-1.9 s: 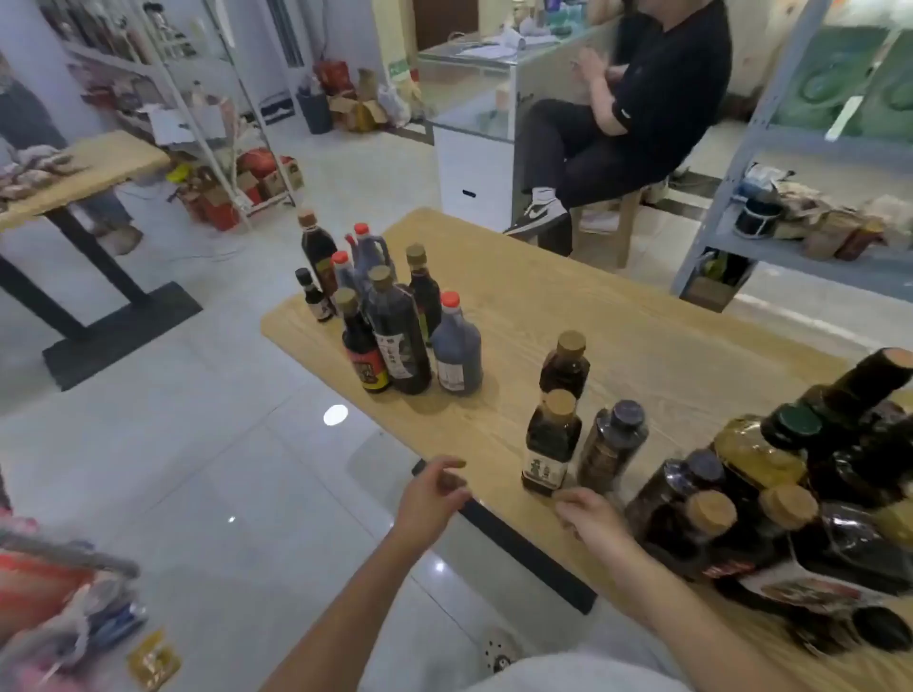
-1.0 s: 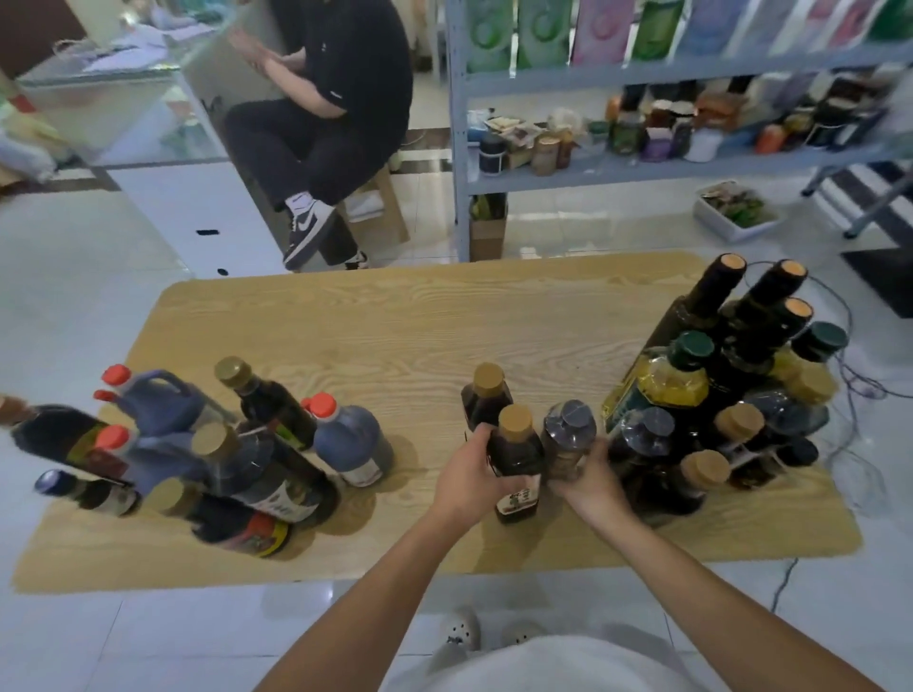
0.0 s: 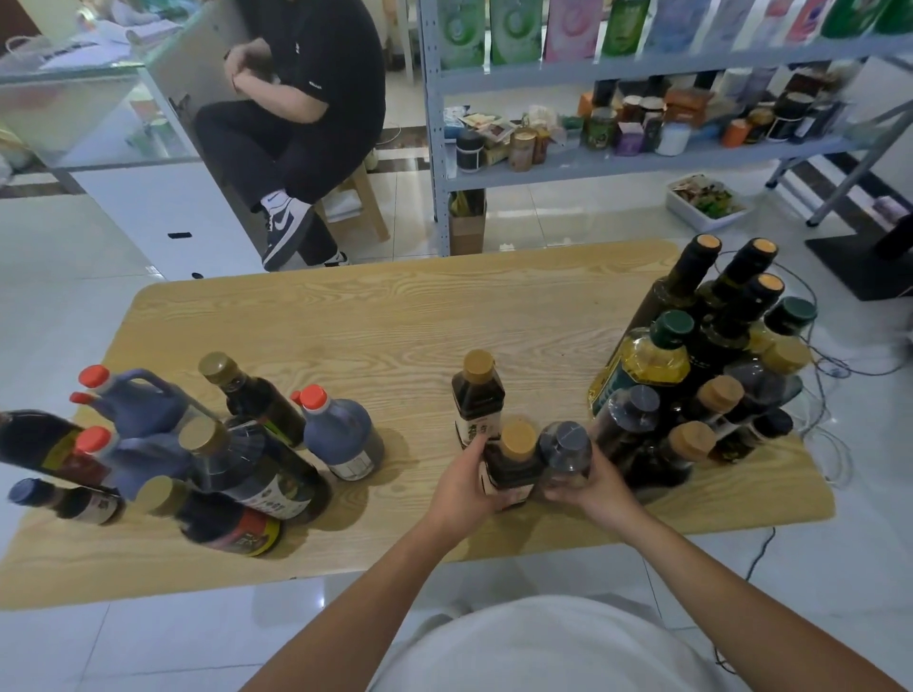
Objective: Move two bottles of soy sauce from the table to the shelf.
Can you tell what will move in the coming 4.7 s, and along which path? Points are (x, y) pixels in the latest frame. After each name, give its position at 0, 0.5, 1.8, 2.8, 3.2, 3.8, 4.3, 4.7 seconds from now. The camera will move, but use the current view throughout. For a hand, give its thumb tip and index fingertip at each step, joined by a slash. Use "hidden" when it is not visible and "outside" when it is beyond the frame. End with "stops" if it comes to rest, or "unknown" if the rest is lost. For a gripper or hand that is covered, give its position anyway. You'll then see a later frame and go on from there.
square soy sauce bottle with cream label and gold cap: (511, 465) (499, 478) outside hidden hidden hidden hidden hidden
dark wrapped bottle with gold characters: (562, 454) (554, 462) outside hidden hidden hidden hidden hidden
left hand: (522, 493)/(506, 435) (505, 484)/(498, 451) outside unknown
right hand: (541, 496)/(556, 438) (535, 471)/(551, 432) outside unknown

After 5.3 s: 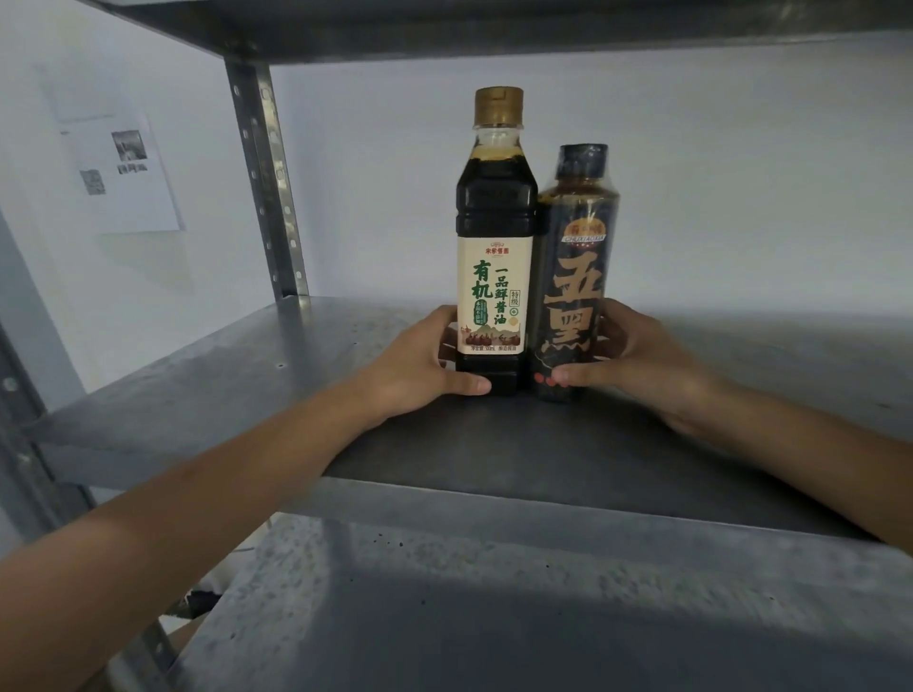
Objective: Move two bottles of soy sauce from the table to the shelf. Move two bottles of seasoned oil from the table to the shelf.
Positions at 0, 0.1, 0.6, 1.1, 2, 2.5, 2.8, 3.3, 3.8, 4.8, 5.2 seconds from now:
square soy sauce bottle with cream label and gold cap: (495, 247) (495, 247) (513, 255) stops
left hand: (491, 383)/(478, 314) (491, 382)/(477, 321) (619, 557)/(554, 485) outside unknown
right hand: (549, 378)/(557, 311) (549, 376)/(558, 311) (762, 519)/(741, 482) unknown

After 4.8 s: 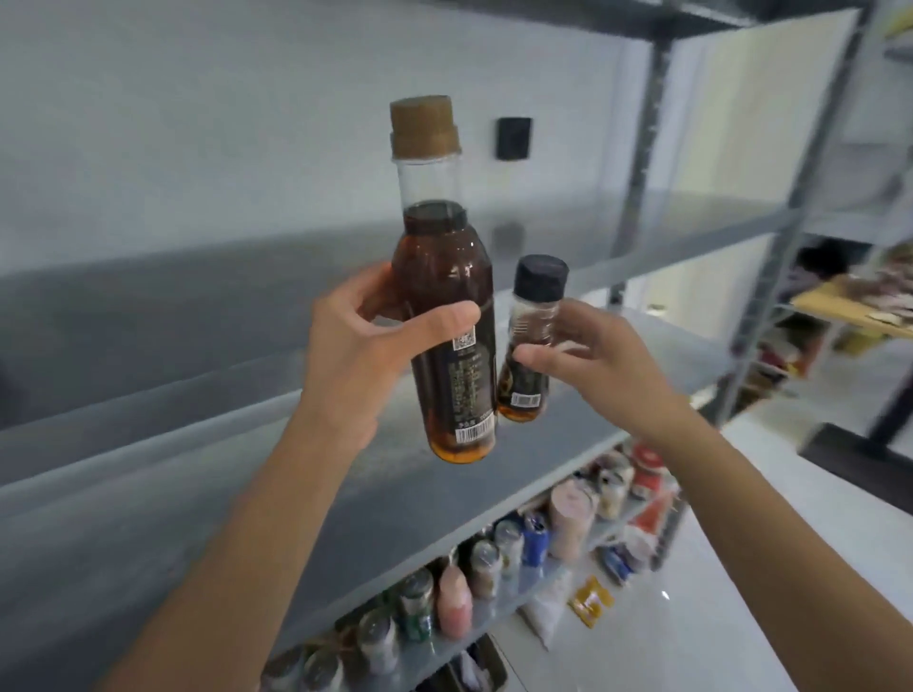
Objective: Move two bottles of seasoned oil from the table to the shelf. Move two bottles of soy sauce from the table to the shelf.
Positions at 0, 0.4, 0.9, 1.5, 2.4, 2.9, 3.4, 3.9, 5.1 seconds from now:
tall amber oil bottle with black cartoon label: (447, 297) (146, 258) outside outside outside outside outside stops
small oil bottle with black cap: (531, 340) (285, 300) outside outside outside outside outside stops
left hand: (474, 314)/(457, 272) (192, 259)/(155, 227) outside outside outside outside outside outside unknown
right hand: (513, 351)/(514, 325) (267, 320)/(261, 293) outside outside outside outside (77, 681)/(140, 569) outside unknown

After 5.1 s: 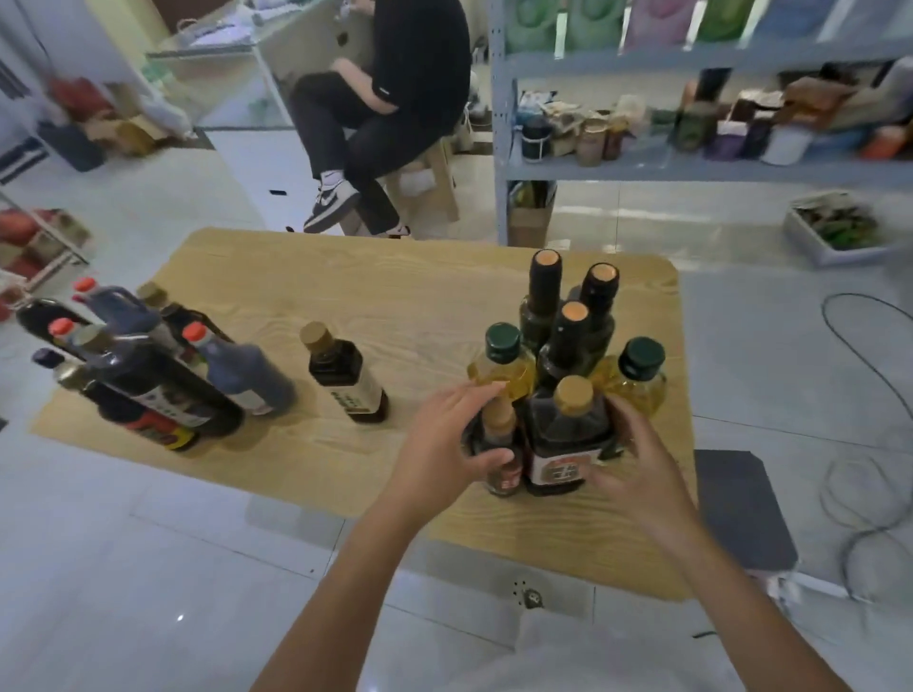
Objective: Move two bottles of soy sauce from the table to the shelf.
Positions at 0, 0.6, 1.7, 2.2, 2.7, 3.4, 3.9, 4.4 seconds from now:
sesame oil bottle with red and black label: (501, 449) (504, 432) outside hidden hidden hidden hidden hidden
large soy sauce bottle with white label: (566, 438) (572, 435) outside hidden hidden hidden hidden hidden
left hand: (509, 452)/(502, 378) (520, 449)/(514, 410) outside unknown
right hand: (571, 463)/(597, 396) (560, 478)/(595, 402) outside unknown

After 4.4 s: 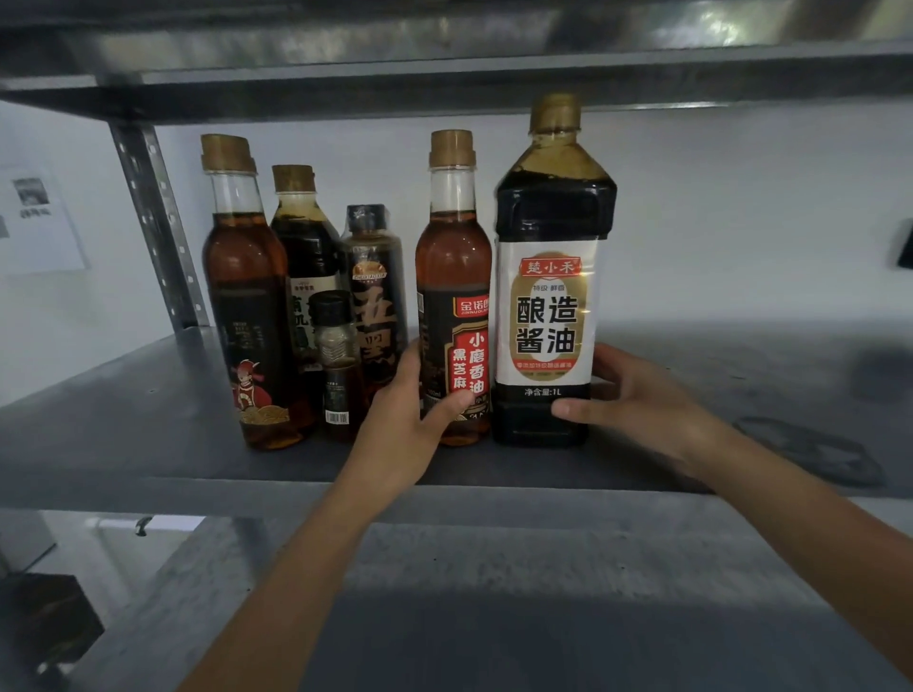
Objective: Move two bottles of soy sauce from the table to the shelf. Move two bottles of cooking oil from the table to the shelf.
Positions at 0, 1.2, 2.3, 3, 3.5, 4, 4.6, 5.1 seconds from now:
sesame oil bottle with red and black label: (455, 295) (441, 281) stops
large soy sauce bottle with white label: (549, 280) (511, 230) stops
left hand: (473, 385)/(438, 324) (477, 524)/(442, 469) unknown
right hand: (547, 404)/(550, 347) (555, 425)/(559, 430) unknown

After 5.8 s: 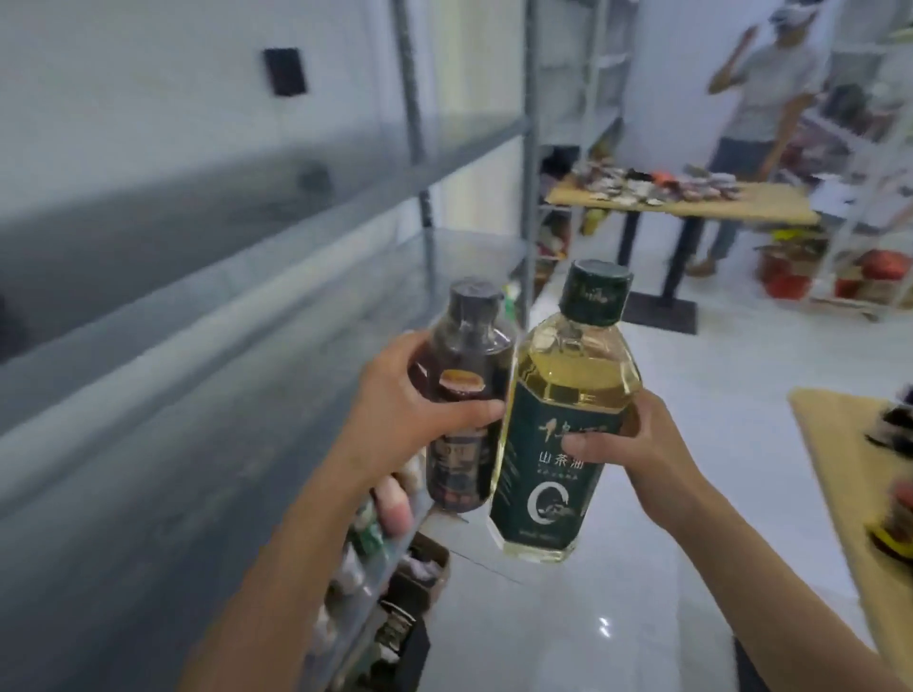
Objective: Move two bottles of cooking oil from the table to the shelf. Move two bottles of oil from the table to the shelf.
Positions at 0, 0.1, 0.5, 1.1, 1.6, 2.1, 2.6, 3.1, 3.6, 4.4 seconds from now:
dark wrapped bottle with gold characters: (464, 397) (401, 362) (119, 127) outside outside outside outside hidden hidden hidden
yellow camellia oil bottle with green label: (564, 417) (494, 371) (266, 114) (43, 38) (8, 63) (25, 96) (25, 96) hidden hidden hidden
left hand: (499, 418)/(472, 355) (444, 377)/(406, 312) (191, 129)/(108, 79) outside outside (126, 329)/(12, 299) (465, 610)/(433, 544) (769, 620)/(757, 549) outside outside
right hand: (569, 447)/(553, 381) (504, 402)/(483, 343) (299, 174)/(247, 120) (38, 91)/outside (96, 198)/(25, 145) (202, 307)/(195, 253) (482, 478)/(488, 466) outside outside unknown

